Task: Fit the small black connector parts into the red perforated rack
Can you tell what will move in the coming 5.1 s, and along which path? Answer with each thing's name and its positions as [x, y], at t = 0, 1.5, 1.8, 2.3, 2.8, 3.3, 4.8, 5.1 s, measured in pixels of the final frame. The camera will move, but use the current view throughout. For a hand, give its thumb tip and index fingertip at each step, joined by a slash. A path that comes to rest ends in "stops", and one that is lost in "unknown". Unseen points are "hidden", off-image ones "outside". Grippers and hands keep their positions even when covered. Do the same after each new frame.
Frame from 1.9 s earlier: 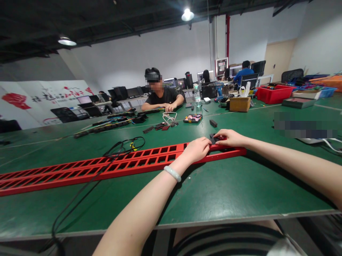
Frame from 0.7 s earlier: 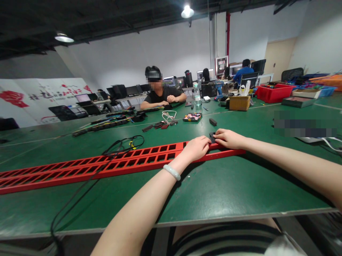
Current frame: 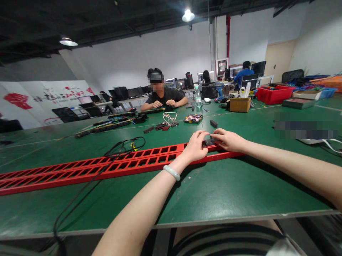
small black connector block: [211, 140] [212, 140] [215, 141] [216, 139] stops
left hand: [204, 147]/[210, 136] [209, 144]/[213, 141] [213, 145]/[214, 143] [216, 149]/[216, 136] [219, 154]/[222, 141] stops
right hand: [217, 143]/[210, 137] [219, 143]/[213, 140] [221, 144]/[215, 138] [220, 141]/[217, 134] [220, 144]/[216, 136] stops

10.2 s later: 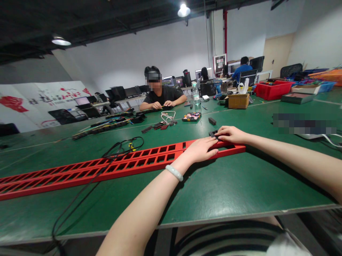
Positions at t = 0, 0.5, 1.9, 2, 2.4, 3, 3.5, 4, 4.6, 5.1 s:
small black connector block: [214, 134] [214, 134] [214, 135] [214, 135] [213, 135] [214, 134] [216, 134] [215, 136] [203, 134] [197, 136]
right hand: [220, 138]/[215, 137] [220, 138]/[214, 137] [220, 139]/[215, 139] [220, 139]/[215, 139] [219, 139]/[215, 140] [219, 136]/[215, 135] [219, 133]/[220, 127] [205, 136]/[212, 132] [200, 140]/[197, 119] [195, 148]/[188, 133]

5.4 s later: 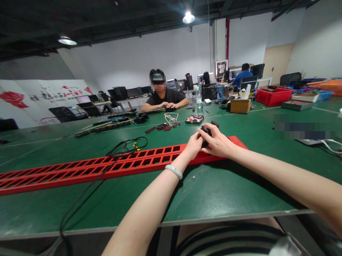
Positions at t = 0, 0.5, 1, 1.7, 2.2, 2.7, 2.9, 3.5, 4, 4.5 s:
small black connector block: [206, 136] [212, 142] [211, 147] [209, 146] stops
left hand: [206, 134]/[208, 132] [208, 148]/[211, 140] [209, 150]/[210, 143] [207, 147]/[207, 140] stops
right hand: [202, 149]/[198, 130] [221, 143]/[210, 136] [214, 155]/[211, 145] [213, 155]/[208, 147] [213, 155]/[208, 150] stops

